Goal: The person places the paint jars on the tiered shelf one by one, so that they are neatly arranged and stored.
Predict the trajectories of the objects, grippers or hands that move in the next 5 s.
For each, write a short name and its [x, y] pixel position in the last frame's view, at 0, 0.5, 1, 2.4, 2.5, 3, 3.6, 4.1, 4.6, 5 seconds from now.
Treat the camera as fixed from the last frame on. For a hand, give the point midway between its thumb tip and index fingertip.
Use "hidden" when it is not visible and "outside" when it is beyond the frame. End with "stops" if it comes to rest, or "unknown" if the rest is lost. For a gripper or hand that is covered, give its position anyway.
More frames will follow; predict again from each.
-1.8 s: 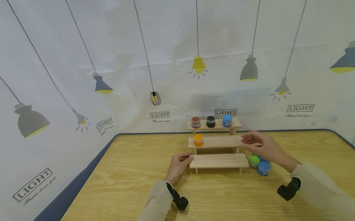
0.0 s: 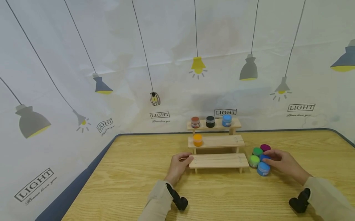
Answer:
dark blue paint jar: [265, 158] [269, 160] [273, 163] [276, 155] [274, 153] [256, 145] [226, 139] [214, 139] stops
right hand: [259, 154] [263, 155] [267, 157] [268, 150] [267, 148] [249, 141] [222, 136] [210, 136] stops

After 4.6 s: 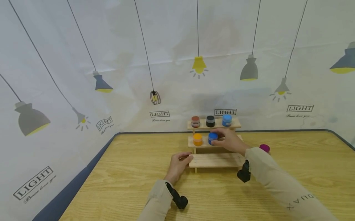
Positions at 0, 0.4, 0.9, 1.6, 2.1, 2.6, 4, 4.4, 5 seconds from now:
right hand: [210, 136] [210, 136] [209, 136] [218, 133] [242, 140] [253, 152] [256, 161] [260, 159] [260, 161]

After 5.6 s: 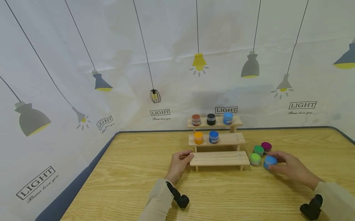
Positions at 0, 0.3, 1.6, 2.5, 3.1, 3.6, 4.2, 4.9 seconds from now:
light blue paint jar: [270, 163] [271, 159] [241, 140] [231, 137] stops
right hand: [263, 158] [263, 154] [236, 137] [227, 134] [227, 135] [230, 133] [253, 133] [265, 138]

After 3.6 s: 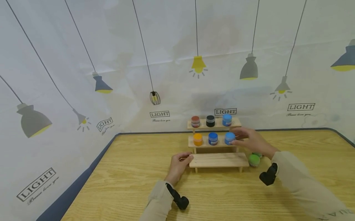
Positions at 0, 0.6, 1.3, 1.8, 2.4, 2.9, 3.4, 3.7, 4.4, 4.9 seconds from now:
magenta paint jar: [265, 148] [265, 148] [265, 148] [265, 148] [265, 148] [267, 149] [270, 154] [270, 157] [270, 157] [267, 155]
right hand: [229, 134] [252, 134] [264, 139] [262, 143] [261, 144] [261, 144] [265, 149] [265, 152] [264, 153] [261, 151]

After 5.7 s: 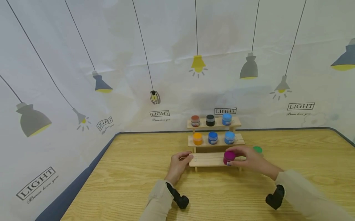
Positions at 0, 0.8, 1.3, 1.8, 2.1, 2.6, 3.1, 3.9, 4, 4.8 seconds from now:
magenta paint jar: [229, 158] [201, 157] stops
right hand: [225, 154] [199, 154] [198, 155] [197, 156] [197, 155] [207, 152] [232, 145] [252, 149] [252, 150] [250, 154]

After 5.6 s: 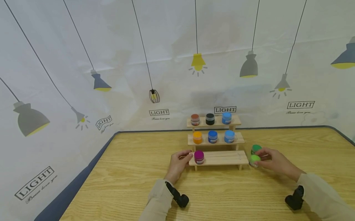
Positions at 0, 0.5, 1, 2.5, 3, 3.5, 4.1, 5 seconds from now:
lime green paint jar: [255, 161] [256, 162] [257, 165] [254, 160] [241, 157] [221, 157] [216, 157] [216, 156]
right hand: [251, 156] [251, 158] [252, 160] [249, 156] [237, 153] [218, 154] [214, 153] [213, 153]

